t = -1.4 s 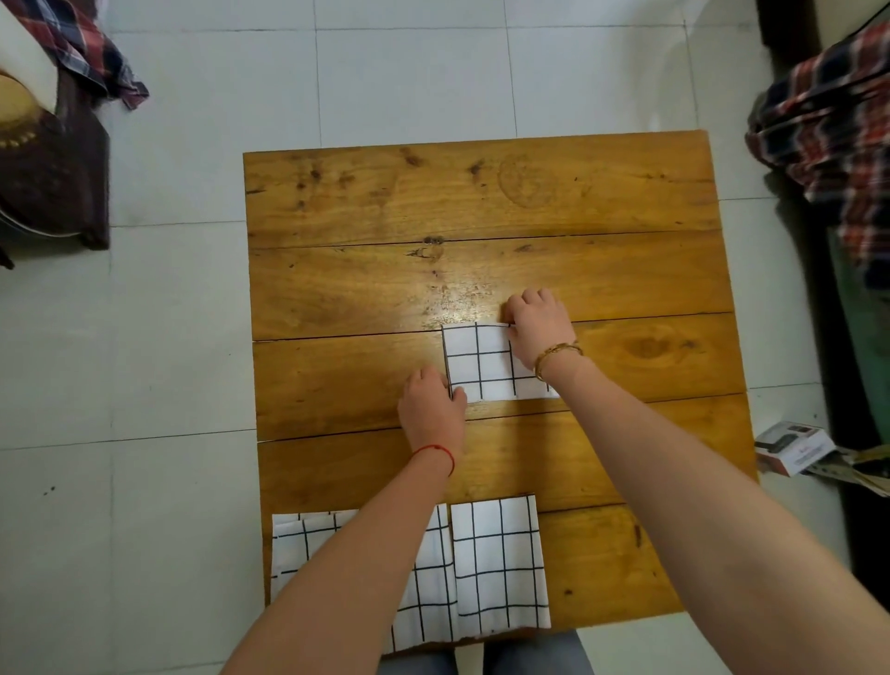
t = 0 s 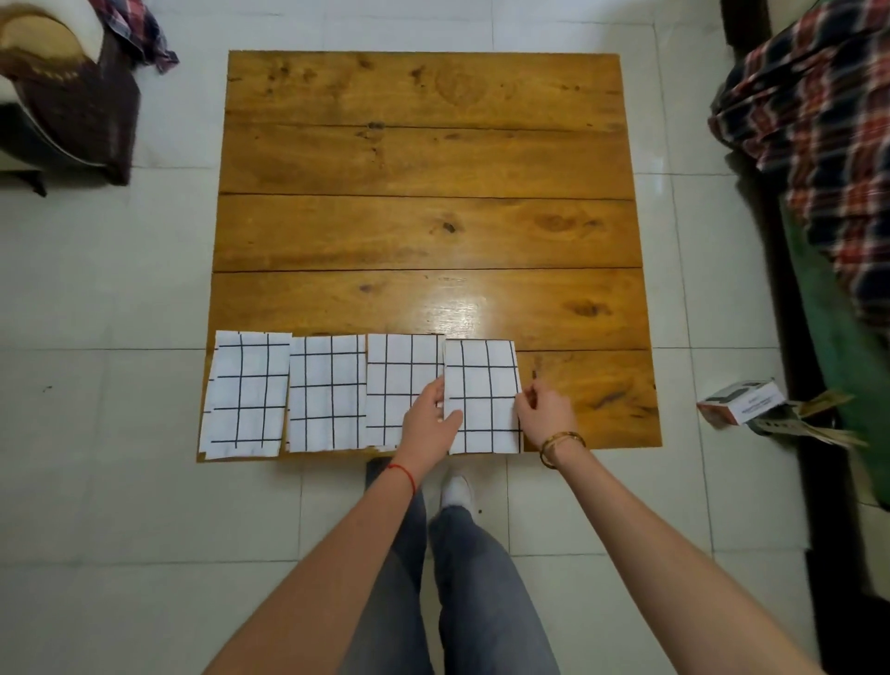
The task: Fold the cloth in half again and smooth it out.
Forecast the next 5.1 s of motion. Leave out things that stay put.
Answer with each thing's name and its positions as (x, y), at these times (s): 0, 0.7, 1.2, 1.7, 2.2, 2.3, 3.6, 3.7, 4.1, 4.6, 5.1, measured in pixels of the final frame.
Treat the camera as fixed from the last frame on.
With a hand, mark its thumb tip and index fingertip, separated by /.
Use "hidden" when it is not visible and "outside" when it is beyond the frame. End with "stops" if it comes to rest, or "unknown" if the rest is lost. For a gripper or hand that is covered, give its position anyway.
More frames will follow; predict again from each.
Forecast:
left hand: (457, 409)/(440, 375) (451, 421)/(445, 382) (417, 412)/(414, 378) (366, 428)/(356, 392) (351, 430)/(347, 390) (334, 431)/(328, 390) (230, 431)/(227, 389) (215, 432)/(210, 392) (207, 435)/(206, 392) (215, 428)/(213, 388) (290, 421)/(294, 373)
right hand: (524, 393)/(522, 401) (523, 394)/(517, 381) (506, 388)/(500, 379) (456, 413)/(452, 393) (441, 426)/(444, 398) (421, 429)/(424, 398) (305, 420)/(304, 393) (287, 420)/(286, 393) (288, 415)/(289, 386) (357, 422)/(368, 385) (426, 407)/(435, 378)

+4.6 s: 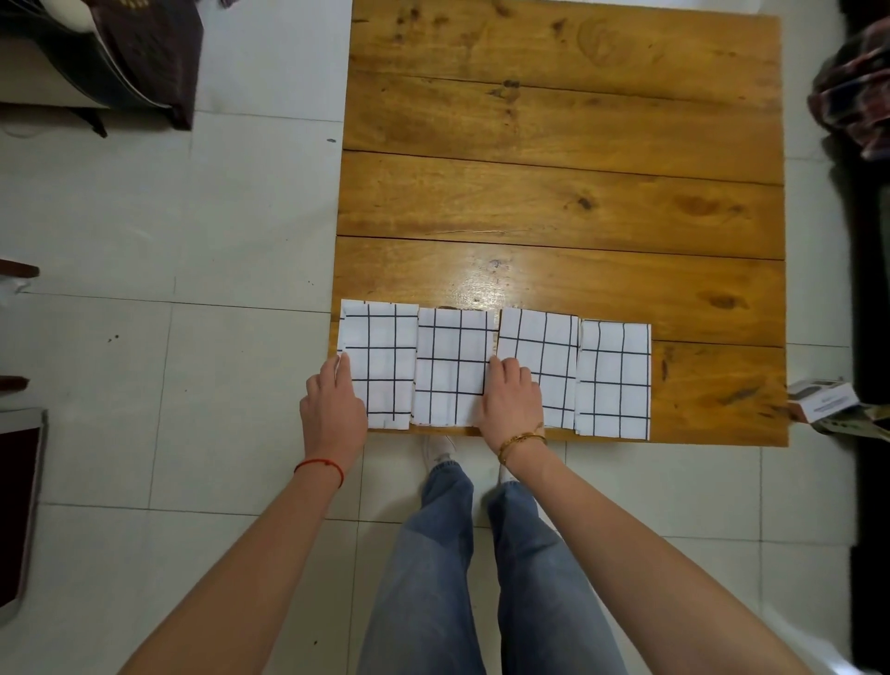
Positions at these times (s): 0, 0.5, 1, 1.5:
left hand: (347, 399)/(342, 359) (428, 399)/(432, 350) (491, 405)/(488, 359) (488, 407)/(484, 362)
right hand: (488, 403)/(496, 367) (563, 394)/(571, 365) (638, 407)/(649, 378) (640, 408)/(646, 381)

